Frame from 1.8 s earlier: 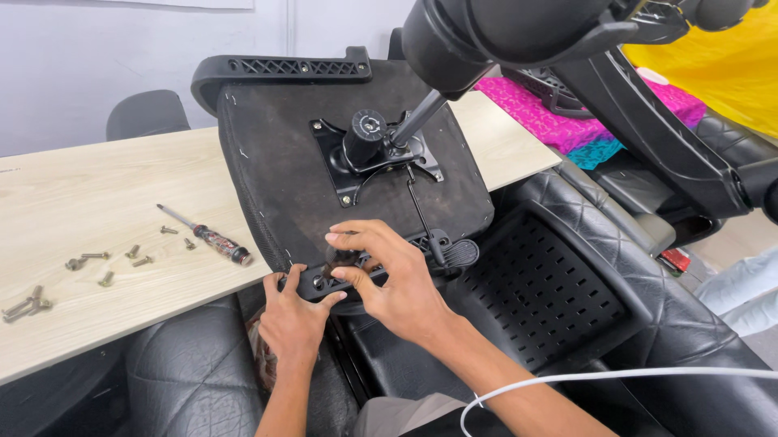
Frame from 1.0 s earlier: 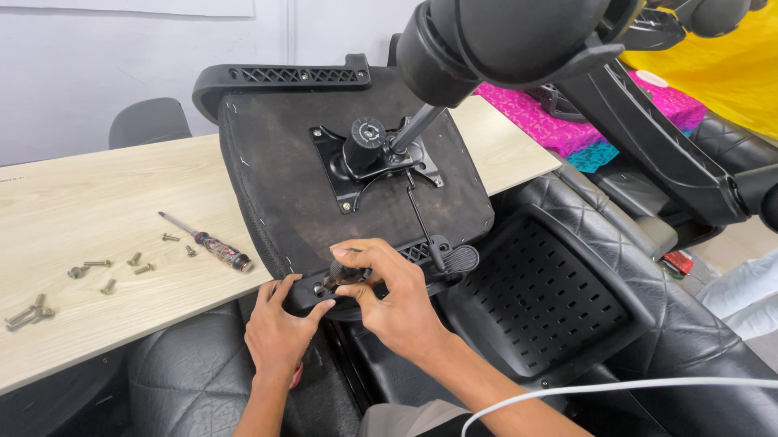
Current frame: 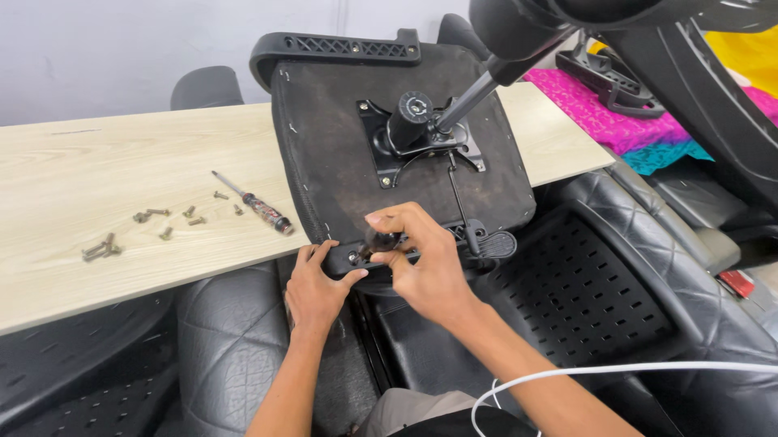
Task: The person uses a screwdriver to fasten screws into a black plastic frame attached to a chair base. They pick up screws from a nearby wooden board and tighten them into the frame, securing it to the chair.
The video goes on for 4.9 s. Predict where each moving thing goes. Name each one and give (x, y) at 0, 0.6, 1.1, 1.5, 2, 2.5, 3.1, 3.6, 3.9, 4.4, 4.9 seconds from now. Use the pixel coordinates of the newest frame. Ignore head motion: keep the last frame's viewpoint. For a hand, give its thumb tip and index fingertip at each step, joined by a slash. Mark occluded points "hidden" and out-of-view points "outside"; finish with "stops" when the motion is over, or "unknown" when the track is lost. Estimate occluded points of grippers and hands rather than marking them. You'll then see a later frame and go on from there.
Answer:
black-handled screwdriver: (379, 242) (396, 251) (398, 268) (395, 268) (395, 261) (398, 256) (395, 264) (399, 272) (396, 283) (396, 292) (382, 313)
left hand: (365, 273)/(334, 243) (361, 278)/(330, 246) (360, 283)/(328, 246) (359, 282)/(329, 247) (358, 280)/(327, 246) (360, 281)/(327, 245) (360, 278)/(326, 245) (357, 275)/(321, 243) (357, 277)/(317, 248) (355, 276)/(316, 249) (348, 275)/(316, 251)
right hand: (385, 251)/(378, 226) (408, 255)/(409, 232) (421, 273)/(411, 264) (416, 272)/(408, 267) (385, 266)/(413, 245) (409, 269)/(407, 252) (412, 278)/(406, 263) (410, 292)/(406, 275) (410, 302)/(409, 285) (410, 309)/(407, 295) (397, 331)/(377, 320)

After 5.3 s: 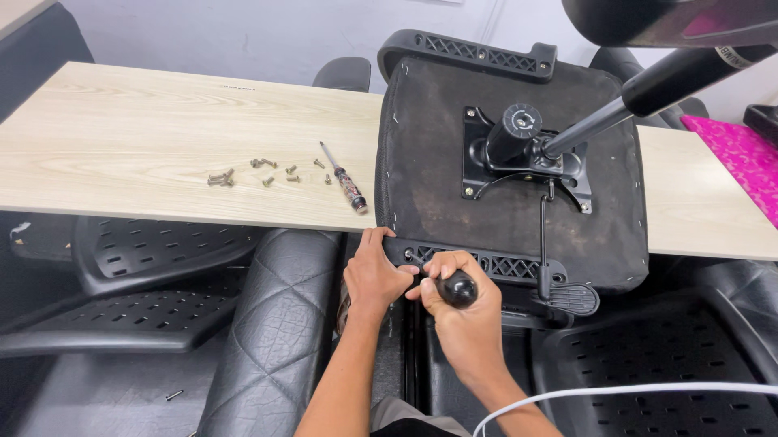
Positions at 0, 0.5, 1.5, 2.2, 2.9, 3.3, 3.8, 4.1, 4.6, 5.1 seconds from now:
black-handled screwdriver: (447, 284) (466, 264) (463, 287) (456, 298) (456, 291) (435, 281) (433, 300) (446, 298) (479, 305) (507, 318)
black plastic lattice armrest frame: (478, 263) (469, 258) (476, 262) (475, 263) (477, 262) (475, 264) (476, 263) (473, 265) (483, 282) (481, 272)
left hand: (416, 269)/(389, 236) (414, 267)/(389, 235) (416, 266)/(389, 235) (417, 266)/(390, 235) (417, 267)/(391, 235) (418, 268)/(390, 236) (415, 264)/(391, 234) (411, 268)/(380, 233) (441, 268)/(416, 256) (527, 324)/(491, 284)
right hand: (421, 283)/(437, 279) (474, 254)/(481, 251) (473, 297)/(471, 289) (463, 321)/(461, 284) (460, 305)/(466, 286) (443, 297)/(452, 288) (444, 298)/(434, 306) (444, 306)/(451, 304) (459, 310)/(455, 315) (493, 336)/(483, 343)

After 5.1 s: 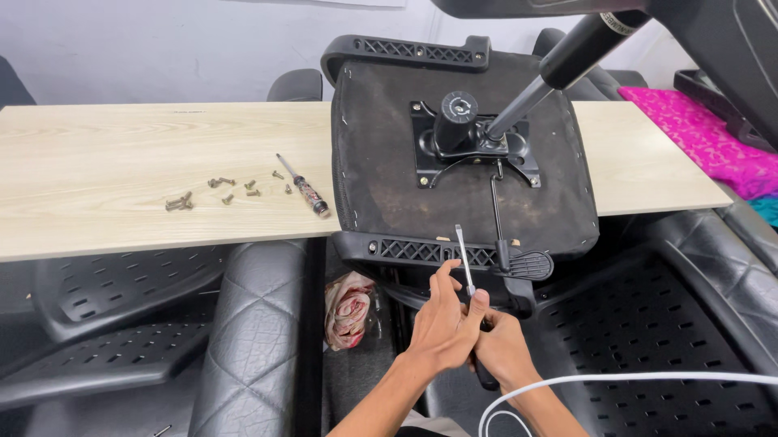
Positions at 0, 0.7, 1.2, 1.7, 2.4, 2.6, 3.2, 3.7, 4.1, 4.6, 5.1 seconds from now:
black-handled screwdriver: (472, 295) (497, 261) (476, 245) (464, 239) (462, 231) (462, 226) (490, 266) (506, 266) (503, 257) (498, 250) (492, 224)
left hand: (484, 295)/(452, 265) (447, 280)/(446, 239) (444, 272)/(437, 231) (437, 269)/(435, 232) (441, 271)/(437, 232) (442, 271)/(437, 233) (449, 251)/(443, 240) stops
right hand: (460, 314)/(453, 322) (472, 265)/(474, 268) (457, 255)/(458, 251) (445, 248)/(449, 251) (448, 246)/(453, 248) (448, 245)/(459, 245) (485, 289)/(496, 268) (515, 284)/(524, 261) (514, 275)/(517, 250) (512, 263)/(515, 247) (494, 237)/(498, 217)

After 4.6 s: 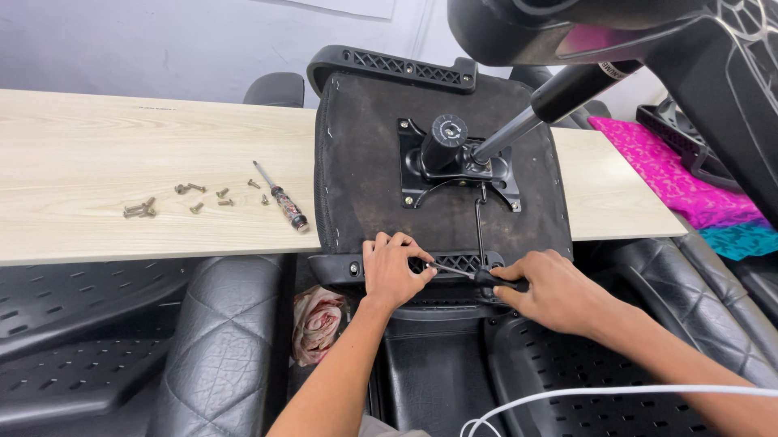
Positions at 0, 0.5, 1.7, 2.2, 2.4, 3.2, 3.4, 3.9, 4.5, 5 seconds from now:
black-handled screwdriver: (484, 278) (479, 254) (470, 265) (481, 278) (481, 270) (482, 281) (479, 279) (479, 286) (473, 285) (475, 275)
right hand: (499, 293)/(500, 275) (482, 267)/(485, 246) (475, 276)/(480, 259) (496, 303)/(497, 279) (487, 283)/(494, 263) (492, 300)/(501, 282) (482, 292)/(493, 278) (484, 294)/(511, 292) (479, 294)/(491, 296) (483, 294)/(491, 275)

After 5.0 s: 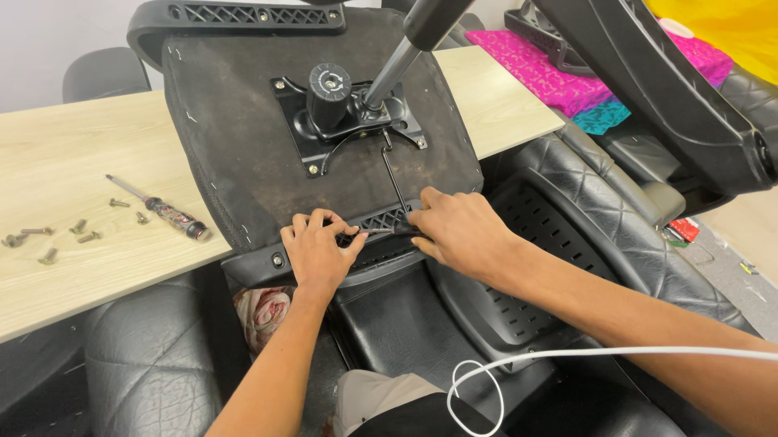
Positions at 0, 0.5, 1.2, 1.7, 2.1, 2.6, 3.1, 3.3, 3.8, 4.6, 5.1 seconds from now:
black-handled screwdriver: (405, 228) (392, 227) (420, 226) (428, 227) (423, 230) (409, 240) (417, 238) (408, 231) (422, 227) (407, 232) (406, 228)
left hand: (364, 236)/(351, 233) (367, 239)/(349, 235) (442, 231)/(422, 220) (429, 220)/(422, 222) (431, 230)/(421, 218) (331, 225)/(347, 237) (315, 238)/(344, 246) (363, 214)/(385, 234) (397, 211)/(413, 221) (379, 220)/(395, 226) (371, 223)/(396, 235)
right hand: (417, 244)/(420, 224) (395, 224)/(417, 239) (407, 216)/(426, 199) (419, 223)/(444, 217) (428, 252)/(433, 217) (416, 249)/(430, 224) (425, 243)/(437, 221) (424, 218)/(434, 228) (426, 237)/(443, 210) (409, 250)/(419, 218) (403, 252)/(421, 223)

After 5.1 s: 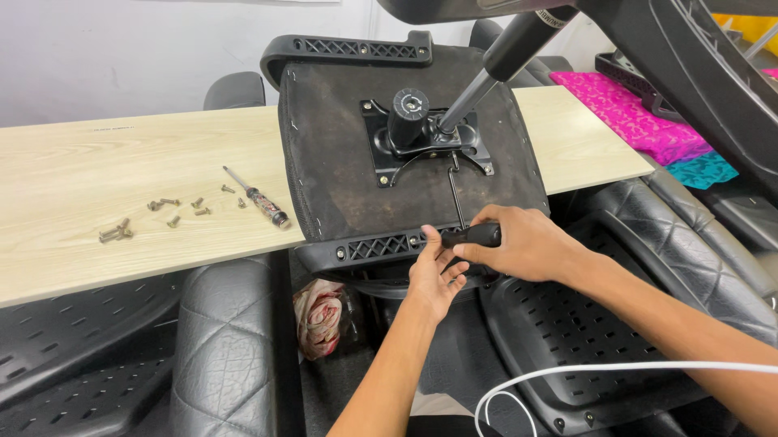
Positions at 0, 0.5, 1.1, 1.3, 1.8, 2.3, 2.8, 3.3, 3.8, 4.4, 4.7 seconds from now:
black-handled screwdriver: (463, 237) (457, 240) (464, 264) (463, 279) (463, 283) (462, 273) (455, 259) (451, 260) (440, 258) (461, 273) (470, 300)
left hand: (432, 230)/(454, 246) (434, 232)/(447, 235) (448, 246)/(448, 262) (448, 253)/(446, 268) (454, 258)/(451, 277) (448, 252)/(447, 267) (438, 236)/(448, 245) (432, 238)/(435, 237) (429, 239)/(432, 232) (443, 244)/(448, 244) (442, 252)/(452, 252)
right hand: (456, 253)/(478, 231) (461, 235)/(483, 248) (478, 272)/(492, 268) (480, 285)/(482, 291) (478, 294)/(489, 299) (478, 274)/(487, 288) (460, 238)/(462, 275) (466, 245)/(467, 266) (456, 253)/(464, 266) (455, 281)/(474, 267) (472, 283)/(462, 307)

